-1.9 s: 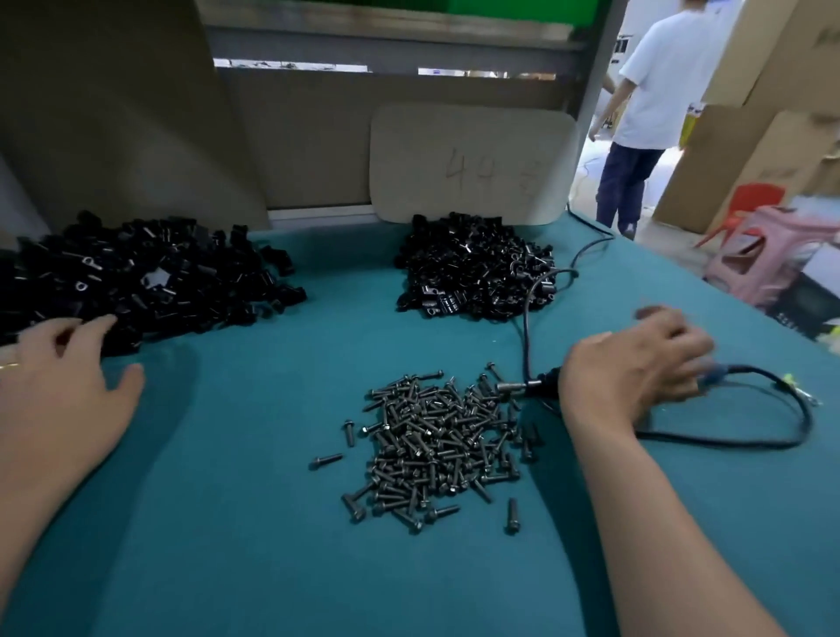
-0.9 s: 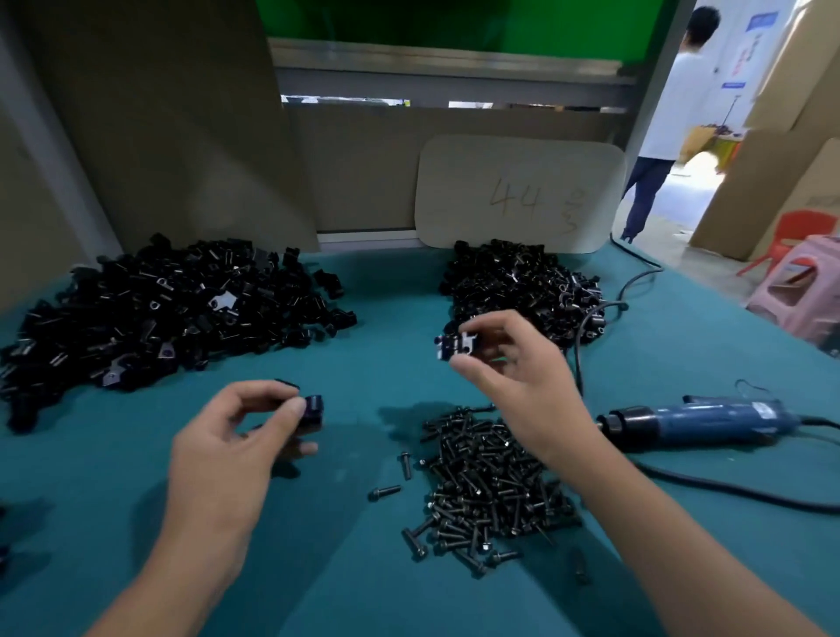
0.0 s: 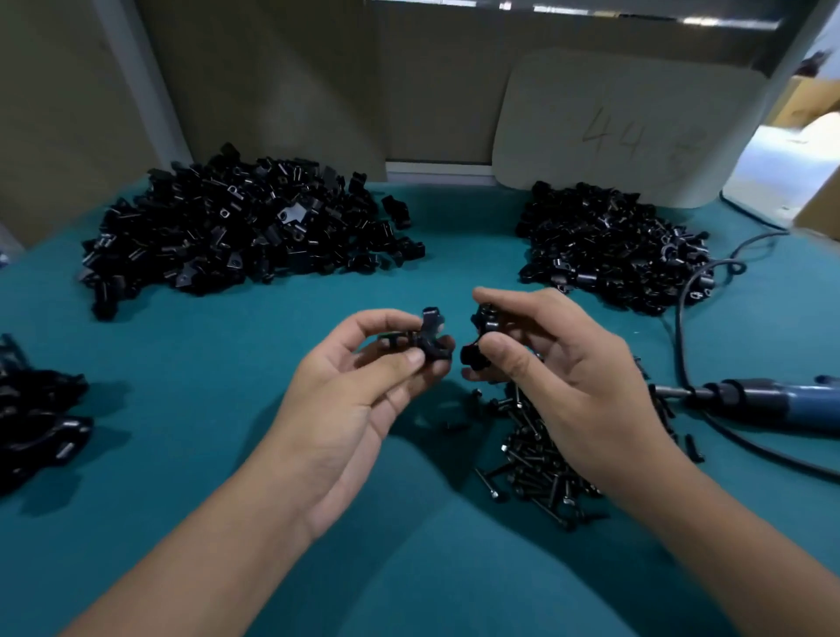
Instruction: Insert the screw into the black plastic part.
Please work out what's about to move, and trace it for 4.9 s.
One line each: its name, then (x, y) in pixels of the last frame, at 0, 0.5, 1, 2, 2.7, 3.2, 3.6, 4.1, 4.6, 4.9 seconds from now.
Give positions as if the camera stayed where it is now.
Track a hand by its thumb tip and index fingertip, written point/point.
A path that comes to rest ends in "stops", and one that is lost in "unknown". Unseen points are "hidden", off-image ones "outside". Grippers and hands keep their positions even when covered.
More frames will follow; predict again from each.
black plastic clamp body: (420, 339) (445, 355) (445, 357) (376, 324) (431, 355) (424, 345) (391, 331) (395, 334) (405, 340) (431, 355)
black plastic clamp cap: (483, 336) (470, 352) (469, 359) (405, 322) (460, 362) (446, 355) (416, 332) (420, 335) (431, 341) (459, 349)
metal screw: hidden hidden hidden hidden (467, 345) (448, 333) (413, 306) (416, 309) (429, 314) (453, 324)
metal screw: hidden hidden hidden hidden hidden hidden hidden hidden (510, 337) (484, 344)
left hand: (419, 360)/(418, 330) (446, 366)/(453, 334) (450, 371)/(447, 342) (386, 326)/(388, 310) (449, 364)/(439, 331) (446, 366)/(422, 328) (401, 333)/(395, 307) (404, 333)/(399, 307) (411, 341)/(412, 314) (433, 357)/(438, 320)
right hand: (489, 339)/(479, 293) (466, 372)/(485, 340) (467, 383)/(482, 341) (476, 400)/(490, 384) (475, 361)/(489, 339) (527, 330)/(501, 323) (513, 371)/(505, 364) (500, 396)/(503, 389) (512, 342)/(513, 352) (509, 340)/(502, 325)

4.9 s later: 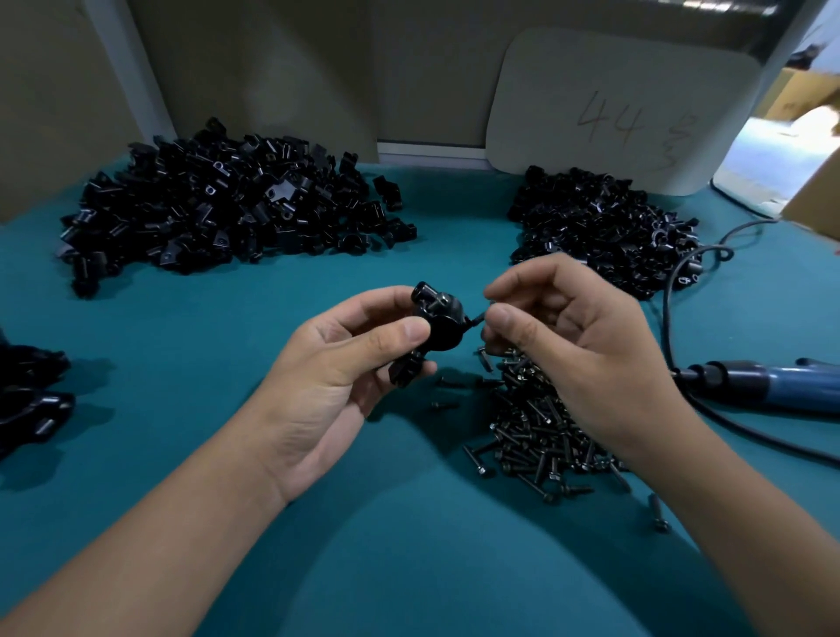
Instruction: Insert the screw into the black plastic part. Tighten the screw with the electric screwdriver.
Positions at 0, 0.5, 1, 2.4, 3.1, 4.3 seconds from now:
blue electric screwdriver: (769, 386) (769, 386) (769, 386) (769, 386) (769, 386) (801, 312)
black plastic clamp body: (423, 331) (379, 306) (374, 303) (387, 309) (423, 334) (409, 331)
black plastic clamp cap: (450, 324) (408, 286) (403, 284) (416, 287) (451, 328) (438, 324)
metal screw: (475, 320) (407, 384) stops
metal screw: hidden hidden hidden hidden (471, 327) (456, 317)
left hand: (424, 332)/(429, 296) (377, 302)/(381, 279) (372, 298)/(377, 277) (379, 303)/(393, 279) (423, 337)/(434, 303) (408, 327)/(406, 298)
right hand: (500, 317)/(494, 302) (493, 345)/(486, 343) (442, 402)/(435, 390) (480, 348)/(475, 346) (482, 320)/(480, 310) (793, 282)/(790, 308)

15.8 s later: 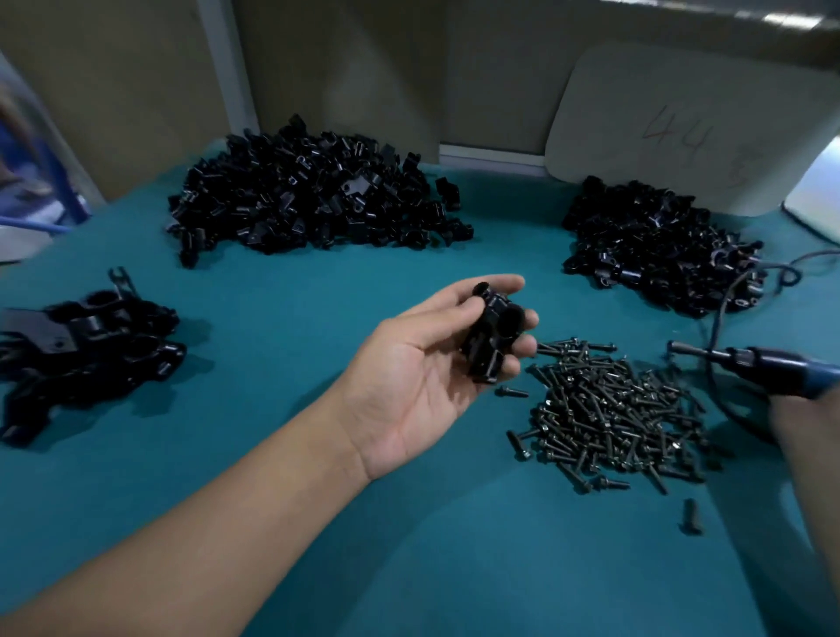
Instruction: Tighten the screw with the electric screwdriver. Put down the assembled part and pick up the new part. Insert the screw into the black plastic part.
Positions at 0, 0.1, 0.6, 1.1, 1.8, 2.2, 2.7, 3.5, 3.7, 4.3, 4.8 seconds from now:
black plastic clamp body: hidden hidden hidden hidden (281, 239) (311, 253) (386, 298) (405, 325) (430, 314) (453, 331) (458, 327)
black plastic clamp cap: hidden hidden hidden hidden hidden hidden (595, 269) (622, 315) (578, 290) (492, 328) (490, 326)

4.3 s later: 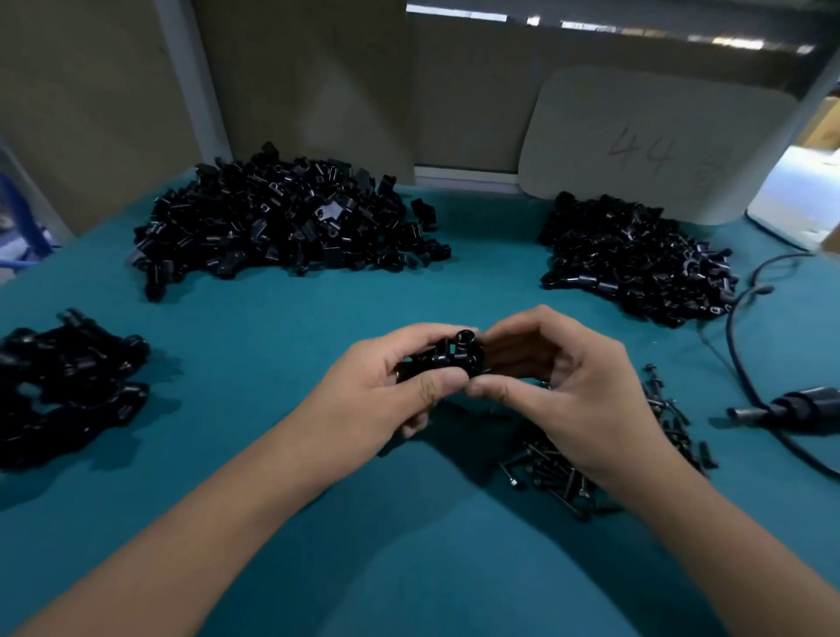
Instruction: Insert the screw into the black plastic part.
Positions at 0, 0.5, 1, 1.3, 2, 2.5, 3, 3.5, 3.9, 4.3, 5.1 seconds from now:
black plastic clamp body: (436, 360) (440, 356) (379, 304) (381, 315) (426, 346) (426, 350) (430, 359) (435, 364) (438, 365) (434, 363) (428, 364)
black plastic clamp cap: (475, 356) (472, 354) (404, 306) (406, 314) (457, 350) (458, 352) (468, 358) (471, 360) hidden hidden (465, 362)
left hand: (458, 377)/(475, 338) (471, 380)/(456, 342) (397, 310)/(375, 289) (398, 323)/(382, 300) (457, 368)/(441, 330) (460, 378)/(441, 337) (466, 382)/(455, 342) (463, 393)/(454, 352) (466, 393)/(457, 358) (473, 385)/(459, 353) (459, 391)/(463, 346)
right hand: (469, 382)/(483, 335) (466, 376)/(482, 332) (460, 391)/(463, 367) (448, 403)/(427, 386) (479, 364)/(482, 344) (471, 367)/(466, 342) (479, 345)/(485, 390) (479, 352)/(500, 398) (476, 359)/(496, 398) (470, 362)/(495, 387) (469, 372)/(480, 383)

